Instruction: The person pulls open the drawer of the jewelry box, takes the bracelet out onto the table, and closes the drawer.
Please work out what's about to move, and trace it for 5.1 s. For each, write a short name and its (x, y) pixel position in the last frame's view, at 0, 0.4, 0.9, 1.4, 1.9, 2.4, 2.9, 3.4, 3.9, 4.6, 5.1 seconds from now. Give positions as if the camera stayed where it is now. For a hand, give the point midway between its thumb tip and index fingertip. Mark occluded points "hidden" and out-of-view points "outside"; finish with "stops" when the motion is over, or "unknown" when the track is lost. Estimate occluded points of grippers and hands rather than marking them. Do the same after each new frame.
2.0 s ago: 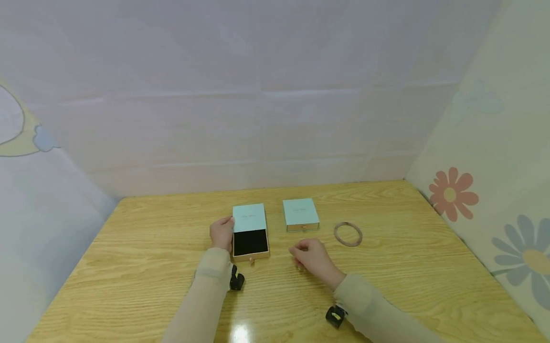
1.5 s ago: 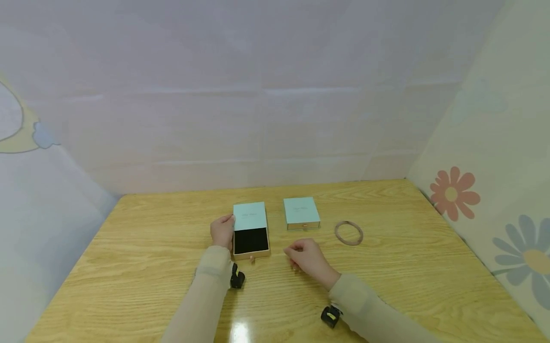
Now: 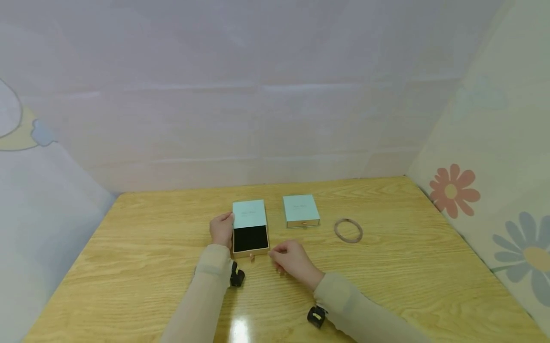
right hand: (274, 258) (271, 259) (265, 263) (259, 263) (257, 266) (256, 265) (255, 265) (254, 262) stops

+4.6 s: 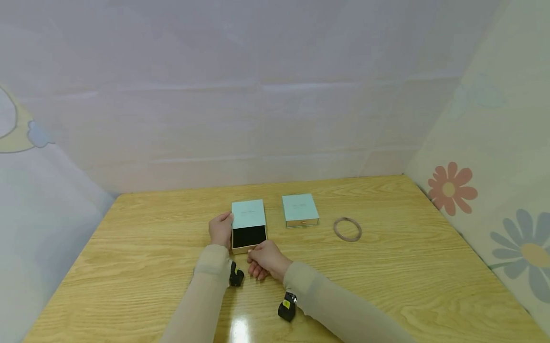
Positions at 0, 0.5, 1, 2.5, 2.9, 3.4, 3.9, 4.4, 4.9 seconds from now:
right hand: (252, 261) (252, 260) (252, 258) (251, 254) stops

